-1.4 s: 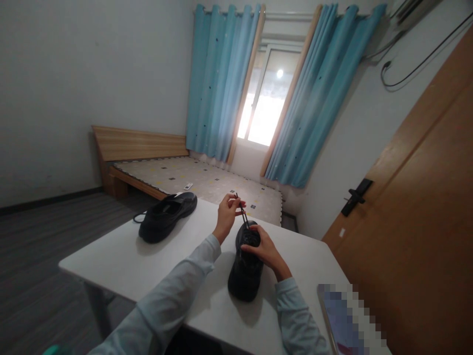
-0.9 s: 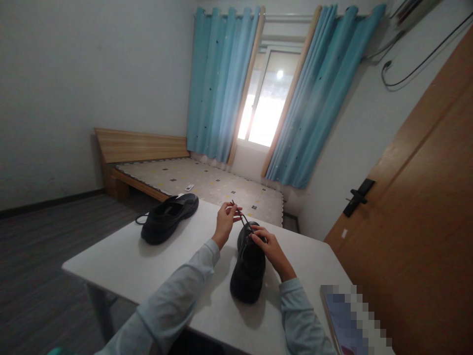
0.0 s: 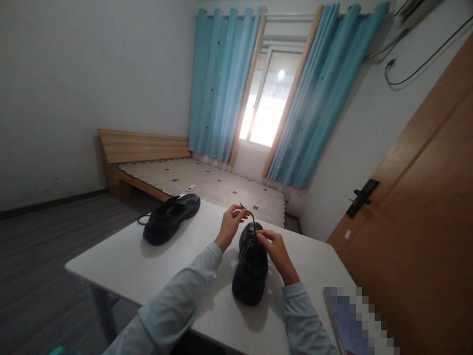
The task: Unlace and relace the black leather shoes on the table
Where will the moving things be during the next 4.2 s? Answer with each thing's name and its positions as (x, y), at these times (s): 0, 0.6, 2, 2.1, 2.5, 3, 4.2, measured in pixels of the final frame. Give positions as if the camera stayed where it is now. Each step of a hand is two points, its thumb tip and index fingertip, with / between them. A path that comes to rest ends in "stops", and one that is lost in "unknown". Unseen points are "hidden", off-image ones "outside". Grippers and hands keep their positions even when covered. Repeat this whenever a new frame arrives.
black shoelace: (253, 225) (258, 230) stops
left hand: (248, 210)/(245, 211) (260, 225)/(257, 225) (264, 241)/(259, 237) (264, 240)/(260, 237) (262, 238)/(261, 236) (260, 235)/(258, 234) (255, 231)/(249, 234)
right hand: (257, 234)/(254, 234) (259, 232)/(258, 235) (262, 229)/(265, 230) (262, 230)/(265, 230) (263, 229)/(265, 230) (262, 229)/(265, 230) (266, 230)/(269, 234)

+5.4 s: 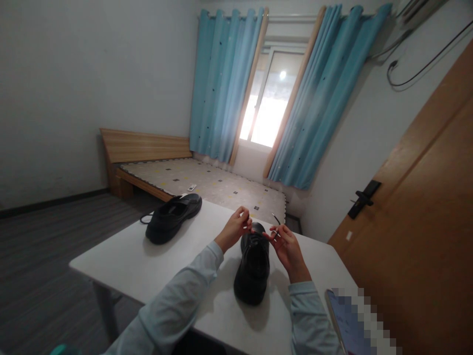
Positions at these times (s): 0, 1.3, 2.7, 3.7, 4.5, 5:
left hand: (252, 210)/(248, 217) (259, 237)/(255, 237) (254, 244)/(253, 241) (252, 234)/(255, 238) (258, 237)/(258, 235) (261, 239)/(260, 239)
right hand: (278, 227)/(279, 233) (268, 230)/(271, 226) (266, 244)/(257, 242) (263, 235)/(257, 236) (259, 239)/(256, 234) (261, 239)/(258, 238)

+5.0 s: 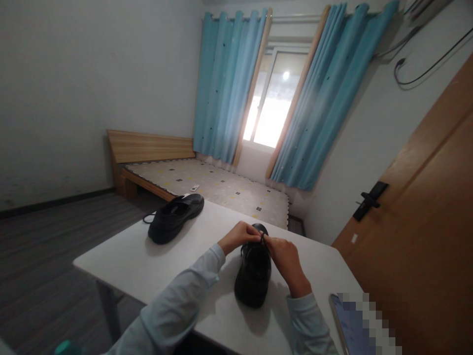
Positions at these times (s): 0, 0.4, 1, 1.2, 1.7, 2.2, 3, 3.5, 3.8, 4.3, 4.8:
black shoelace: (262, 240) (263, 239) (257, 237) (257, 237) (260, 241) (260, 243) (262, 242) (260, 247) (259, 249) (259, 248) (256, 242)
left hand: (264, 240)/(263, 240) (264, 240)/(260, 239) (261, 241)/(259, 240) (259, 240)/(259, 240) (255, 239)/(253, 241) (252, 239)/(249, 243) (258, 239)/(248, 244) (254, 243)/(246, 247) (251, 244)/(244, 248) (252, 243)/(245, 247) (253, 230)/(246, 239)
right hand: (264, 240)/(261, 240) (264, 239)/(260, 237) (263, 239)/(261, 240) (263, 239)/(264, 241) (271, 240)/(272, 244) (270, 247)/(272, 250) (270, 243)/(277, 251) (271, 248)/(277, 256) (270, 251)/(278, 258) (269, 251)/(277, 259) (268, 236)/(271, 239)

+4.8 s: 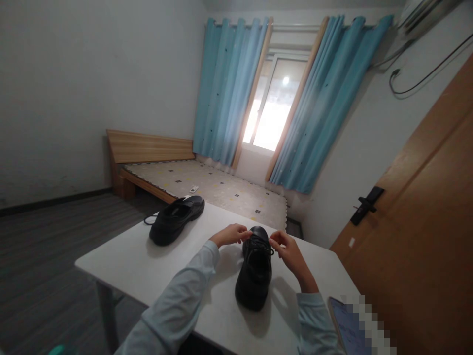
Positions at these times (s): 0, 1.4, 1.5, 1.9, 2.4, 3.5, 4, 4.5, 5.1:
black leather shoe: (254, 269) (255, 265) (257, 264) (283, 252) (317, 244) (326, 261) stops
black shoelace: (260, 244) (332, 249) stops
left hand: (254, 233)/(247, 241) (248, 238)/(244, 241) (247, 239)/(244, 241) (246, 239)/(244, 241) (245, 239)/(244, 241) (243, 241)/(242, 242) (242, 237)/(241, 237) (195, 226)/(201, 217) (166, 228)/(176, 220)
right hand: (269, 239)/(271, 241) (253, 271)/(252, 268) (259, 267)/(256, 263) (293, 249)/(288, 243) (326, 246)/(322, 240) (282, 235)/(280, 231) (249, 253)/(244, 250) (253, 253)/(247, 250) (255, 254)/(249, 252)

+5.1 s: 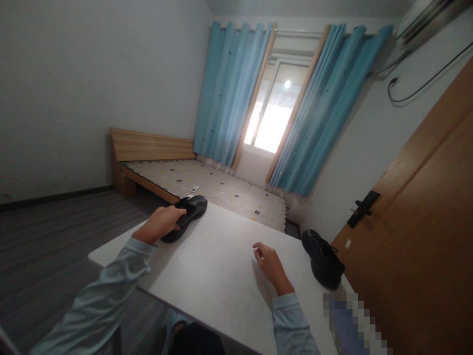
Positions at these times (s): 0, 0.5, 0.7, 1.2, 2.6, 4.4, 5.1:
black leather shoe: (181, 217) (198, 212) (218, 218) (250, 245) (253, 261) stops
gray insole: hidden hidden (180, 223) (180, 223) (184, 217) (234, 248) (229, 257)
left hand: (175, 224)/(184, 218) (199, 218)/(204, 217) (219, 227)/(224, 224) (257, 264)/(259, 263) (198, 221)/(196, 213) (243, 250)/(237, 244) (239, 229)/(247, 224)
right hand: (257, 251)/(251, 249) (258, 250)/(253, 248) (265, 247)/(261, 243) (273, 238)/(272, 235) (269, 239)/(268, 241) (271, 250)/(267, 240) (286, 237)/(283, 235)

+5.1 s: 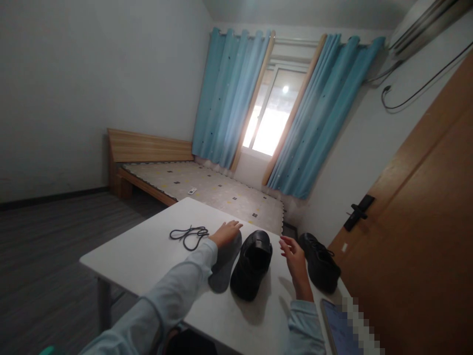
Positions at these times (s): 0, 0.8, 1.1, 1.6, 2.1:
black leather shoe: (251, 265) (250, 267) (250, 266) (255, 264) (236, 278)
gray insole: (225, 261) (220, 267) (213, 269) (243, 280) (255, 305)
left hand: (236, 232)/(244, 227) (230, 231)/(235, 232) (228, 231)/(234, 233) (243, 226)/(246, 225) (265, 246)/(273, 249)
right hand: (282, 241)/(280, 238) (265, 250)/(262, 245) (265, 250)/(263, 245) (265, 249)/(263, 245) (265, 248)/(260, 248)

